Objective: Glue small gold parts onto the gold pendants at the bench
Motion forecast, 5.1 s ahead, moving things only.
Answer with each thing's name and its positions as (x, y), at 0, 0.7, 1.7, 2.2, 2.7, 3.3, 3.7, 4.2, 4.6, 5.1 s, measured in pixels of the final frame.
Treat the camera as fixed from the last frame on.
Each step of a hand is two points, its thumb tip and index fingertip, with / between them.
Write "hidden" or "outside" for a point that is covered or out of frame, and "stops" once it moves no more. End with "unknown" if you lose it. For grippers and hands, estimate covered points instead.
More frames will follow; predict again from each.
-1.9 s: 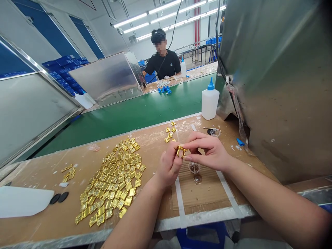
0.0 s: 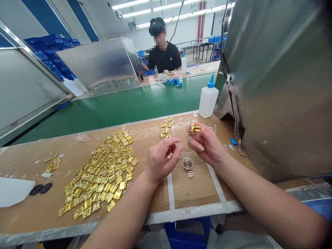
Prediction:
gold square pendant with ring attached: (195, 129) (189, 128) (184, 140) (181, 143) (180, 142) (180, 143) (180, 138) (162, 135) stops
left hand: (180, 148)/(180, 141) (176, 140)/(179, 137) (176, 140)/(181, 138) (178, 144)/(179, 139) (176, 144)/(178, 138) (178, 144)/(180, 140) (178, 142)/(179, 139) (159, 136)/(160, 139) (159, 137)/(159, 140) (130, 144)/(129, 141)
right hand: (199, 127)/(191, 131) (193, 125)/(187, 128) (180, 145)/(181, 138) (178, 150)/(177, 140) (181, 150)/(177, 139) (183, 142)/(179, 142) (185, 136)/(180, 136) (188, 128)/(184, 128) (186, 128)/(183, 129) (182, 140)/(188, 146)

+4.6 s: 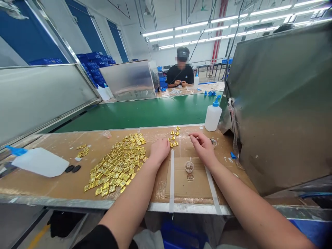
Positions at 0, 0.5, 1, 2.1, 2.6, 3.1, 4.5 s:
gold square pendant: hidden (142, 143) hidden (185, 144) (184, 147) stops
thin wooden glue stick: (190, 163) (190, 163) (189, 163) (186, 161) (187, 163) (188, 145) (188, 146)
left hand: (168, 142)/(167, 145) (143, 145)/(143, 142) unknown
right hand: (191, 137)/(188, 137) (186, 145)/(191, 152) (188, 161)/(198, 162) (190, 161)/(197, 160) (190, 160)/(198, 160) (193, 141)/(196, 149) (193, 142)/(198, 148)

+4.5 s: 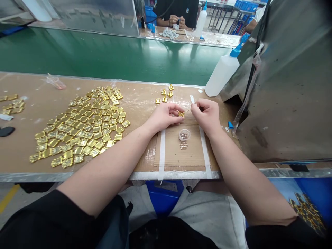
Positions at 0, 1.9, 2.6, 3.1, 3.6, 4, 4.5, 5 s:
gold square pendant: (182, 114) hidden hidden (182, 104) (183, 100) (182, 101) (186, 103) (185, 101)
small gold ring: hidden hidden hidden (257, 161) (206, 91) (208, 86) (207, 82) (206, 91)
thin wooden glue stick: (188, 109) hidden hidden (186, 131) stops
right hand: (195, 106)/(200, 114) (287, 113)/(289, 115) outside (269, 180)/(247, 168) (207, 91)/(201, 98) (214, 85)/(206, 88) (215, 86)/(205, 82) (210, 87)/(204, 92)

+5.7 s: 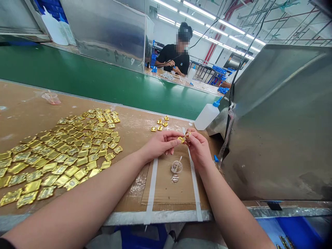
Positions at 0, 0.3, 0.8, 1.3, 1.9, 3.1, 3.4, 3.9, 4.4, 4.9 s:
gold square pendant: (182, 140) (179, 139) (180, 143) (180, 140) (176, 134) (172, 133) (175, 132) (174, 133) (174, 131) (176, 134)
small gold ring: (187, 135) (186, 135) (183, 138) (185, 136) (177, 133) (172, 133) (175, 132) (174, 132) (175, 133) (177, 134)
left hand: (184, 141)/(185, 137) (180, 138)/(185, 139) (180, 141)/(181, 146) (183, 143)/(183, 139) (180, 138)/(176, 132) (176, 137)/(170, 131) (177, 138)/(172, 126) (174, 136)/(174, 129) (173, 131)/(173, 129) (174, 133)/(176, 130)
right hand: (188, 136)/(186, 138) (188, 137)/(186, 137) (184, 142)/(181, 142) (186, 139)/(184, 139) (185, 136)/(177, 131) (177, 141)/(171, 133) (176, 142)/(172, 131) (175, 141)/(172, 132) (177, 143)/(170, 133) (181, 139)/(180, 133)

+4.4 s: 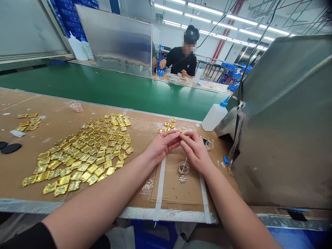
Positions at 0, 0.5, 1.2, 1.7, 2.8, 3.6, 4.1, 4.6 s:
gold square pendant: (180, 133) (182, 136) (187, 138) (187, 140) hidden (161, 136) stops
small gold ring: (182, 134) (182, 135) (186, 143) (187, 143) hidden (161, 135) stops
gold square pendant: hidden hidden hidden hidden hidden (123, 128) (151, 132) (179, 137)
left hand: (179, 133)/(179, 131) (180, 135)/(182, 132) (186, 148)/(186, 135) (186, 149)/(186, 139) (173, 141)/(172, 141) (125, 131)/(122, 130) (140, 129)/(136, 129) (180, 137)/(183, 135)
right hand: (183, 144)/(176, 134) (187, 141)/(186, 135) (190, 145)/(188, 138) (190, 146)/(188, 139) (181, 144)/(187, 153) (184, 155)/(196, 160) (186, 162)/(196, 163) (186, 163)/(194, 165)

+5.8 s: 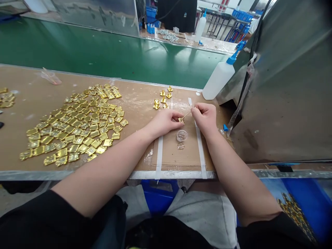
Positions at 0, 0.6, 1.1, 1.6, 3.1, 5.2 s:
gold square pendant: (181, 120) (181, 118) (179, 117) (180, 119) (178, 114) (177, 105)
thin wooden glue stick: (187, 114) (189, 118) (183, 132) (187, 115) (182, 131) (180, 133)
left hand: (184, 125)/(185, 119) (184, 124)/(186, 118) (181, 123)/(183, 118) (183, 126)/(183, 118) (184, 119)/(182, 114) (183, 107)/(179, 104)
right hand: (193, 110)/(200, 117) (195, 113)/(204, 120) (186, 130)/(196, 130) (194, 111)/(201, 118) (183, 129)/(194, 132) outside/(278, 177)

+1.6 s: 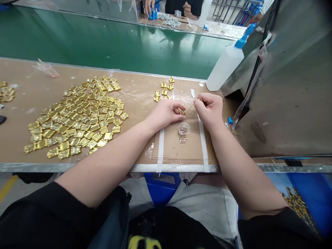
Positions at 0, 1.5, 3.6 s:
gold square pendant: (182, 112) (180, 106) (179, 96)
thin wooden glue stick: (189, 107) (184, 125) (182, 126)
left hand: (185, 119)/(186, 111) (186, 112)/(184, 106) (185, 98)/(180, 95)
right hand: (197, 103)/(204, 110) (186, 122)/(196, 125) outside/(291, 172)

